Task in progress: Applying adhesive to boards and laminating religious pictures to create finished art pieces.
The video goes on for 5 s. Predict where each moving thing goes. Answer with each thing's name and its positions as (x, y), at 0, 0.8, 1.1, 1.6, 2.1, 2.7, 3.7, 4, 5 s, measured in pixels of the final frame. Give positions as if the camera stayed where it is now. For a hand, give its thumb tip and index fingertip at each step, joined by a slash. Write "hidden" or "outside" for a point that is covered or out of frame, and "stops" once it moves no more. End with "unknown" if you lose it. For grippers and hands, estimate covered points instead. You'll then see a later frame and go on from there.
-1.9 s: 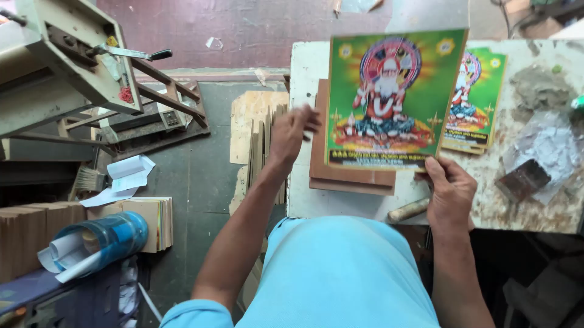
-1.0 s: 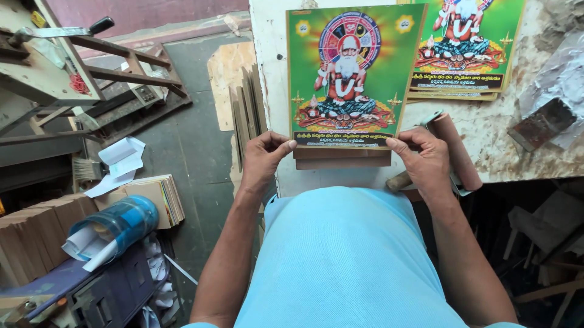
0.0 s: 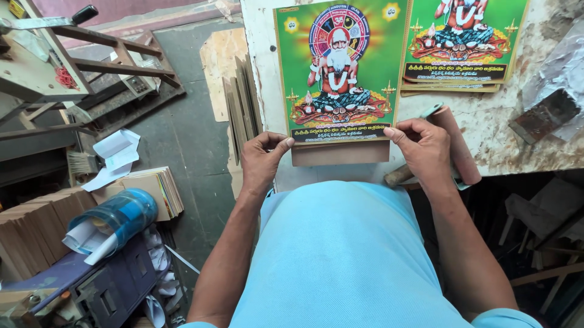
green religious picture: (340, 73) (338, 75) (338, 75) (337, 73) (333, 77) (336, 79) (337, 82) stops
left hand: (292, 141)/(289, 141) (293, 143)/(288, 143) (293, 143)/(287, 142) (292, 143)/(287, 143) (293, 141)/(285, 150) (296, 143)/(283, 149) (296, 143)/(285, 152) (295, 146)/(285, 154) (290, 33)/(275, 42)
right hand: (388, 130)/(393, 129) (384, 129)/(394, 129) (384, 128)/(394, 128) (384, 129)/(393, 129) (381, 131)/(390, 135) (385, 132)/(390, 139) (386, 135)/(392, 141) (386, 137)/(390, 143) (384, 24)/(397, 24)

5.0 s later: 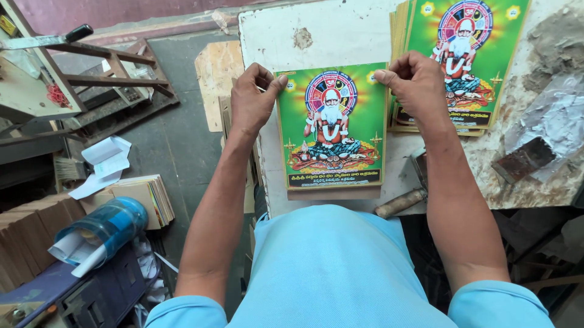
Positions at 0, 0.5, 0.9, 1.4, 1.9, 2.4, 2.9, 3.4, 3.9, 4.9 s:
green religious picture: (332, 126) (339, 130) (334, 141) (331, 184) (335, 167) stops
hand roller with wooden handle: (415, 182) (415, 182) (415, 182) (415, 182) (415, 182) (437, 201) (404, 199) (403, 83) (371, 214) (349, 194)
left hand: (285, 79)/(271, 86) (283, 79)/(276, 80) (288, 135)/(277, 126) (288, 188)/(279, 174) (287, 171)/(281, 161) (319, 220)/(298, 183) (322, 211)/(297, 178) (323, 198)/(303, 169) (321, 210)/(300, 180) (330, 216)/(279, 186)
right hand: (378, 73)/(390, 74) (375, 76)/(387, 72) (377, 119)/(396, 101) (368, 182)/(382, 170) (386, 179)/(394, 164) (420, 220)/(428, 217) (414, 195)/(413, 191) (419, 47)/(428, 51) (384, 203)/(386, 206) (349, 185)/(353, 185)

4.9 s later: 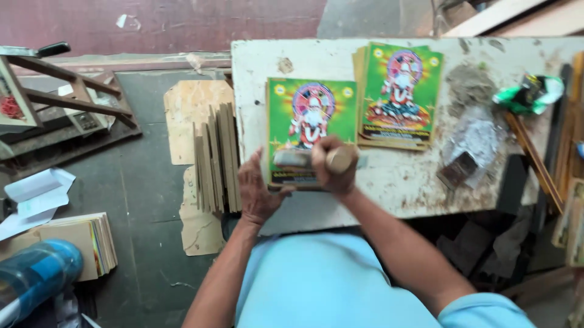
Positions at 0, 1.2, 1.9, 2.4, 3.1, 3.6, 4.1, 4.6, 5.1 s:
hand roller with wooden handle: (315, 159) (306, 191) (294, 114) (322, 55) (366, 98) (342, 200) (284, 208) (344, 218) (342, 186)
left hand: (296, 189)/(254, 154) (296, 180)/(239, 161) (296, 194)/(266, 159) (290, 193)/(260, 158) (290, 195)/(258, 157) (283, 207)/(249, 171) (266, 205)/(250, 173) (263, 196)/(258, 170) (271, 197)/(255, 169)
right hand: (316, 149)/(318, 150) (287, 182)/(293, 185) (291, 80)/(294, 83) (338, 38)/(340, 39) (391, 67)/(383, 73) (359, 176)/(353, 183) (256, 227)/(250, 209) (311, 224)/(324, 215) (346, 156)/(348, 162)

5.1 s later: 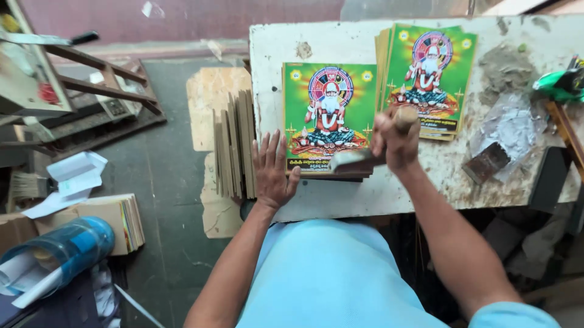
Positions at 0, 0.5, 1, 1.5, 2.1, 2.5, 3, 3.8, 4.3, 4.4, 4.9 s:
green religious picture: (329, 117) (329, 117) (329, 117) (335, 113) (322, 186) (290, 287) outside outside outside outside outside
hand roller with wooden handle: (372, 153) (382, 67) (388, 193) (440, 182) (445, 179) stops
laminator crank handle: hidden hidden hidden hidden hidden hidden hidden (299, 205) (299, 205) (299, 205) (312, 185)
left hand: (298, 166)/(282, 136) (300, 169)/(285, 138) (297, 175)/(277, 145) (292, 159)/(282, 161) (287, 228)/(283, 227) outside outside outside outside outside outside
right hand: (378, 120)/(380, 128) (416, 14)/(406, 34) (413, 168)/(414, 173) (398, 209)/(415, 192) (395, 189)/(377, 185) (365, 275)/(346, 257) (393, 313)/(378, 307) outside (379, 299)/(385, 291) (350, 250)/(353, 249) (305, 200)/(301, 192)

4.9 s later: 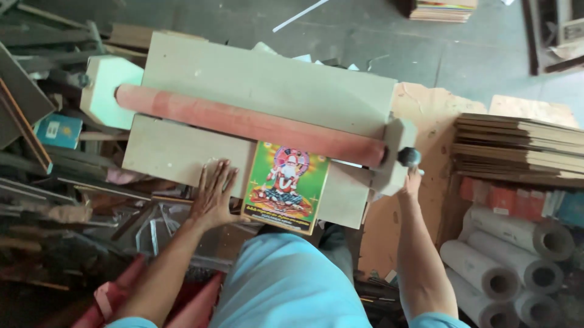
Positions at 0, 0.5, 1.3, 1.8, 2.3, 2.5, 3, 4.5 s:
green religious picture: (286, 185) (285, 158) (284, 46) (284, 46) (284, 46) (264, 77) (243, 40) outside
laminator crank handle: (416, 172) (404, 190) (451, 171) (470, 105) (410, 199) (394, 219) (384, 187) hidden
left hand: (248, 220)/(234, 167) (246, 209)/(235, 162) (245, 118)/(238, 83) (234, 124)/(231, 88) (209, 136)/(208, 99) (252, 47)/(241, 25) outside (332, 242)/(344, 243)
right hand: (400, 162)/(405, 159) (386, 170)/(396, 160) (415, 161)/(426, 168) (444, 75)/(449, 93) (398, 191)/(405, 188) (382, 209)/(386, 213) (378, 181)/(377, 184) outside

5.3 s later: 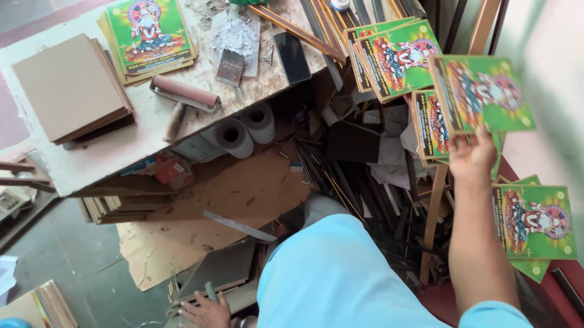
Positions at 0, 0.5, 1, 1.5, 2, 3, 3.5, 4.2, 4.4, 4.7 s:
green religious picture: (482, 94) (420, 35) (399, 52) (399, 52) (399, 52) (399, 52) (399, 52) hidden hidden hidden
flat metal scraper: (230, 67) (230, 67) (230, 67) (230, 67) (238, 82) (228, 69) (236, 79) (118, 110) (77, 134) (126, 131)
right hand: (485, 124)/(481, 119) (429, 64)/(426, 62) (422, 89)/(425, 89) (233, 101)/(230, 89) (242, 110)/(241, 82) (238, 69)/(229, 64) (243, 82)/(234, 79) (124, 108)/(120, 102) (98, 143)/(82, 139) (130, 126)/(135, 129)

